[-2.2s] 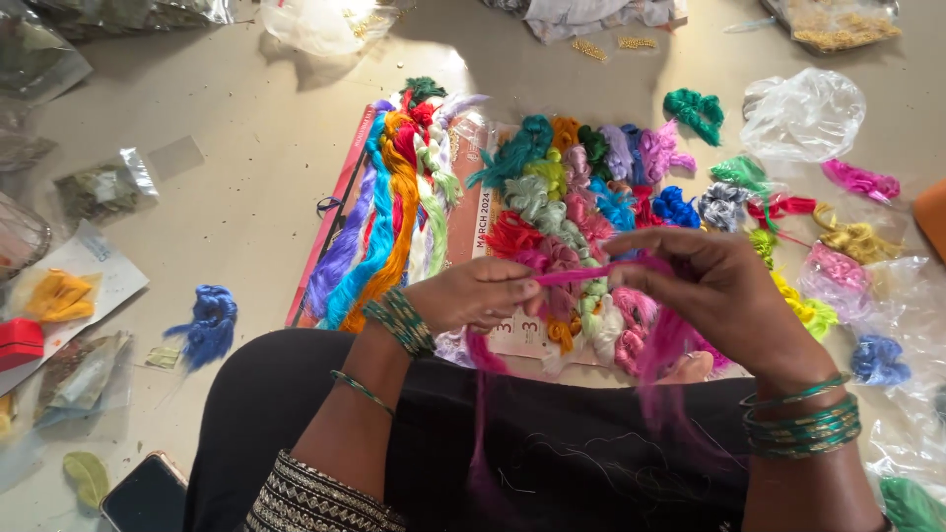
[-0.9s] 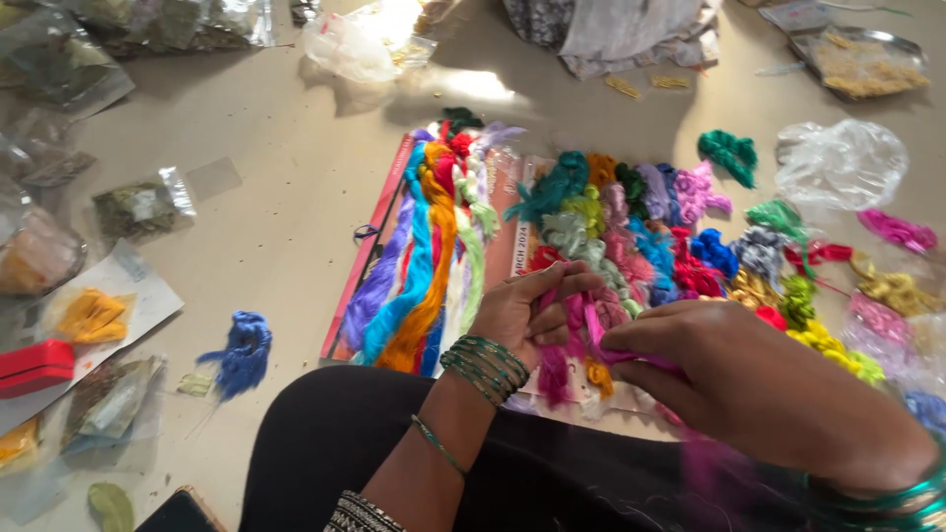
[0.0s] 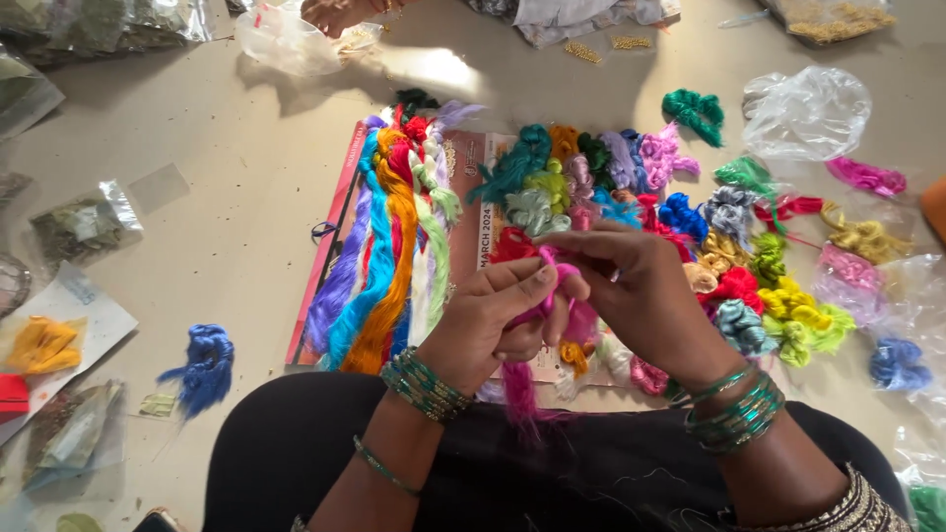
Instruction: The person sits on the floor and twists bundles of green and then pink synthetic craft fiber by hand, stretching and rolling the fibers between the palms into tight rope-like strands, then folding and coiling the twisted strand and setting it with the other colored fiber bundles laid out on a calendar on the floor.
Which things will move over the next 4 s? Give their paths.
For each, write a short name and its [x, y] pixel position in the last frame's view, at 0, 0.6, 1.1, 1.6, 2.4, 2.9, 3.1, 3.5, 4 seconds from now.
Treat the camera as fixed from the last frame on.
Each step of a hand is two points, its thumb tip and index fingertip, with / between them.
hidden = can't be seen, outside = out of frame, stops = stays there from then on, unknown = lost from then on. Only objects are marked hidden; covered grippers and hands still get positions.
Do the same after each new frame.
magenta pink fiber bundle: [551, 293] [525, 295] [527, 290] [538, 296] [544, 283] [534, 290] [521, 294] [535, 279] [540, 261]
left hand: [541, 267]/[577, 290] [526, 286]/[535, 312] [525, 278]/[535, 300] [550, 289]/[551, 283] [535, 271]/[533, 254] [519, 269]/[542, 268] [502, 263]/[521, 266] [512, 266]/[520, 258] [511, 266]/[518, 265]
right hand: [558, 275]/[546, 245] [531, 318]/[498, 259] [535, 293]/[508, 262] [552, 278]/[533, 263] [566, 252]/[546, 261] [540, 267]/[528, 251] [552, 266]/[533, 240] [563, 251]/[548, 250] [578, 237]/[573, 236]

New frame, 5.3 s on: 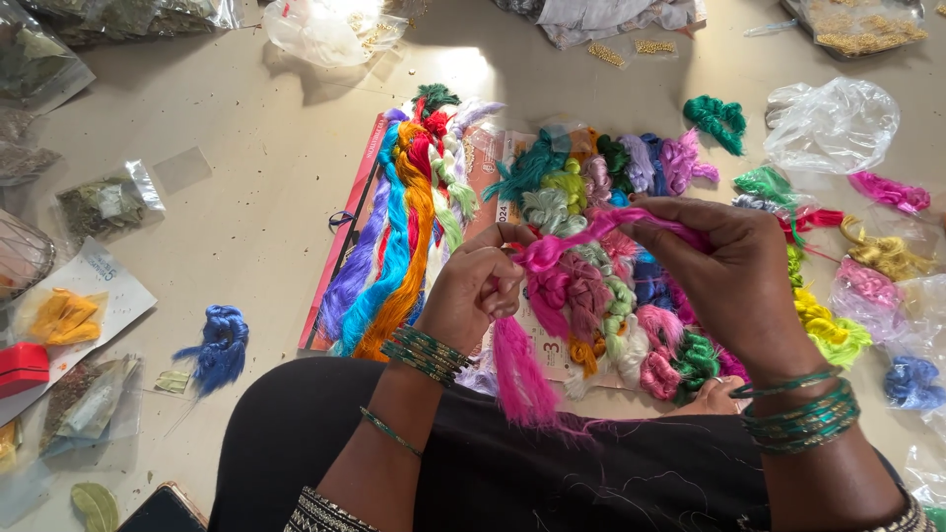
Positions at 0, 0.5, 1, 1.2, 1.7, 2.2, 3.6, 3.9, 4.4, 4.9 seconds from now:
magenta pink fiber bundle: [559, 245] [571, 240] [610, 226] [618, 222] [567, 264] [625, 220] [576, 288] [599, 293] [605, 283] [565, 267]
left hand: [511, 267]/[531, 240] [495, 274]/[508, 246] [542, 255]/[559, 254] [553, 270]/[558, 259] [582, 313]/[586, 312] [558, 292]/[565, 258] [540, 292]/[535, 291] [534, 365]/[522, 317] [591, 300]/[597, 305] [491, 297]/[490, 327]
right hand: [639, 230]/[636, 203] [652, 227]/[651, 198] [699, 185]/[714, 165] [696, 186]/[709, 165] [599, 265]/[590, 239] [679, 183]/[685, 186] [592, 301]/[600, 303] [626, 281]/[647, 285] [629, 283]/[632, 280] [647, 250]/[639, 236]

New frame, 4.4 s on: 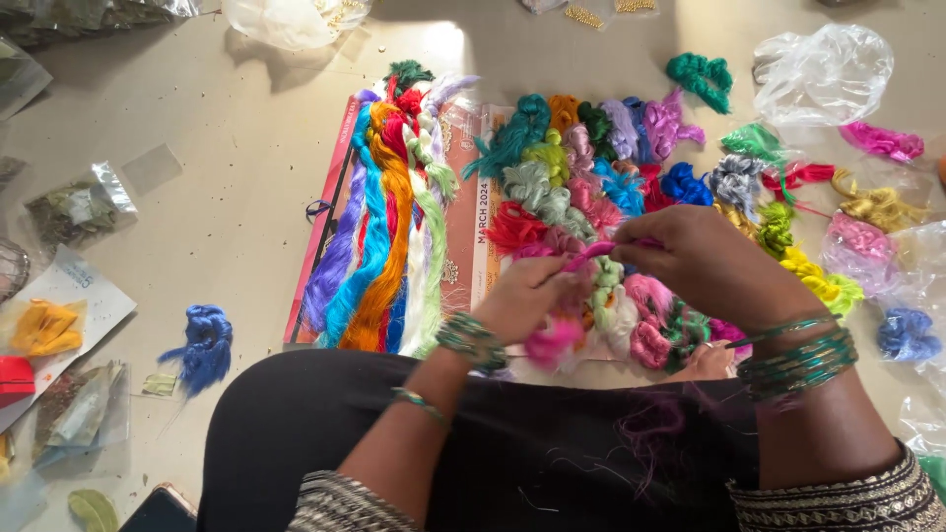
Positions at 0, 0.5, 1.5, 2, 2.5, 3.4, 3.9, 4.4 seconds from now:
magenta pink fiber bundle: [587, 256] [543, 241] [552, 245] [546, 241] [544, 233] [540, 205] [574, 219] [545, 248]
left hand: [574, 273]/[581, 279] [470, 276]/[470, 307] [490, 281]/[493, 254] [540, 256]/[528, 249] [518, 257]/[512, 265] [471, 233]/[467, 236] [489, 274]/[490, 276] [551, 252]/[538, 240]
right hand: [609, 254]/[614, 250] [627, 218]/[619, 205] [594, 225]/[585, 203] [584, 232]/[576, 210] [586, 214]/[579, 187] [626, 171]/[624, 146] [643, 157]/[644, 133] [578, 218]/[573, 193]

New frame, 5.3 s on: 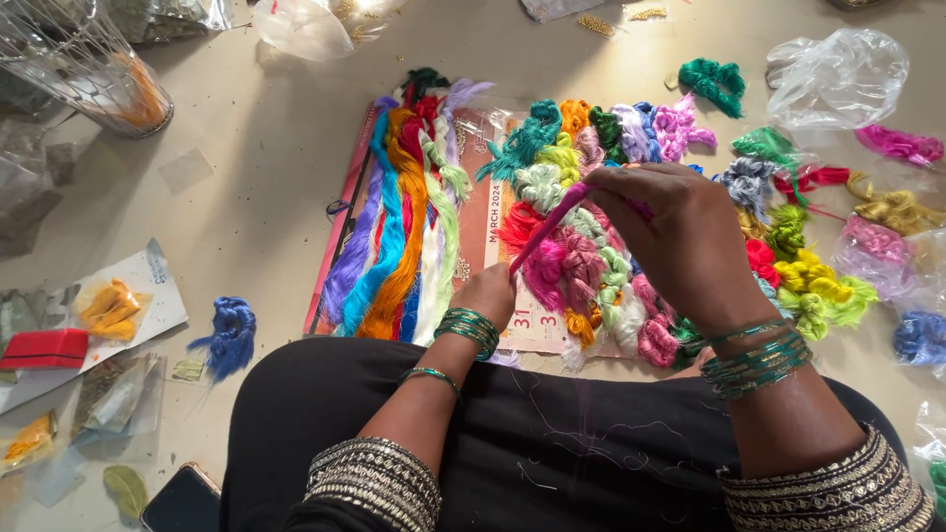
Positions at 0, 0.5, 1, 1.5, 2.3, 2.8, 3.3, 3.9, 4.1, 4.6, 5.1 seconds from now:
magenta pink fiber bundle: [551, 222] [563, 231] [562, 239] [549, 239] [534, 242] [541, 240] [572, 256] [538, 236] [544, 243] [571, 258] [568, 271]
left hand: [513, 275]/[507, 279] [518, 260]/[503, 267] [460, 218]/[460, 202] [542, 238]/[537, 239] [504, 241]/[496, 254] [507, 282]/[485, 302] [531, 240]/[537, 227] [517, 245]/[523, 236] [503, 274]/[504, 272] [502, 330]/[496, 312] [494, 343]/[535, 292]
right hand: [593, 203]/[591, 178] [590, 200]/[590, 176] [583, 212]/[581, 187] [574, 223]/[572, 199] [562, 224]/[563, 200] [577, 208]/[581, 184] [582, 220]/[582, 197] [576, 224]/[578, 204] [585, 220]/[587, 201] [594, 217]/[599, 201] [591, 229]/[597, 210]

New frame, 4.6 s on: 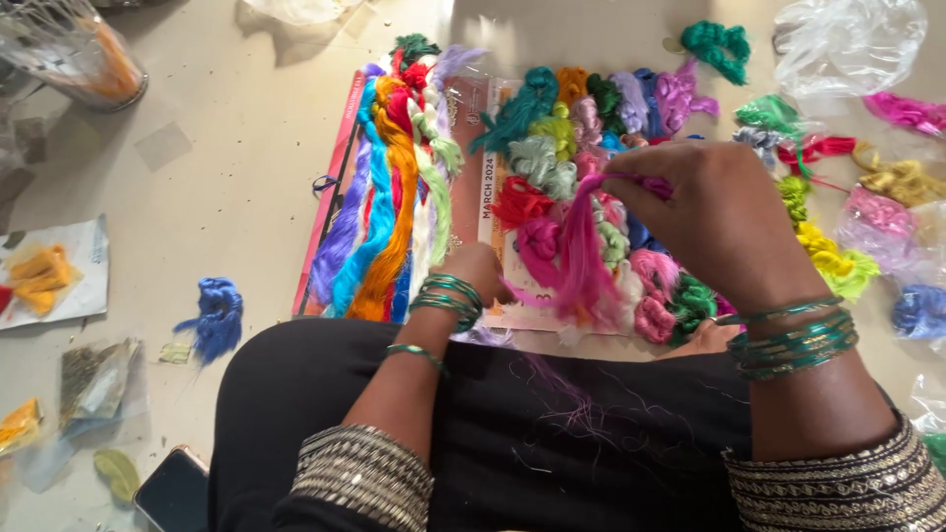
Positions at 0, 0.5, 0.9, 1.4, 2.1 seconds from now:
left hand: [504, 304]/[498, 286] [499, 318]/[541, 265] [533, 245]/[535, 200] [566, 214]/[555, 219] [581, 245]/[572, 195]
right hand: [606, 185]/[613, 168] [604, 198]/[610, 178] [594, 199]/[597, 181] stops

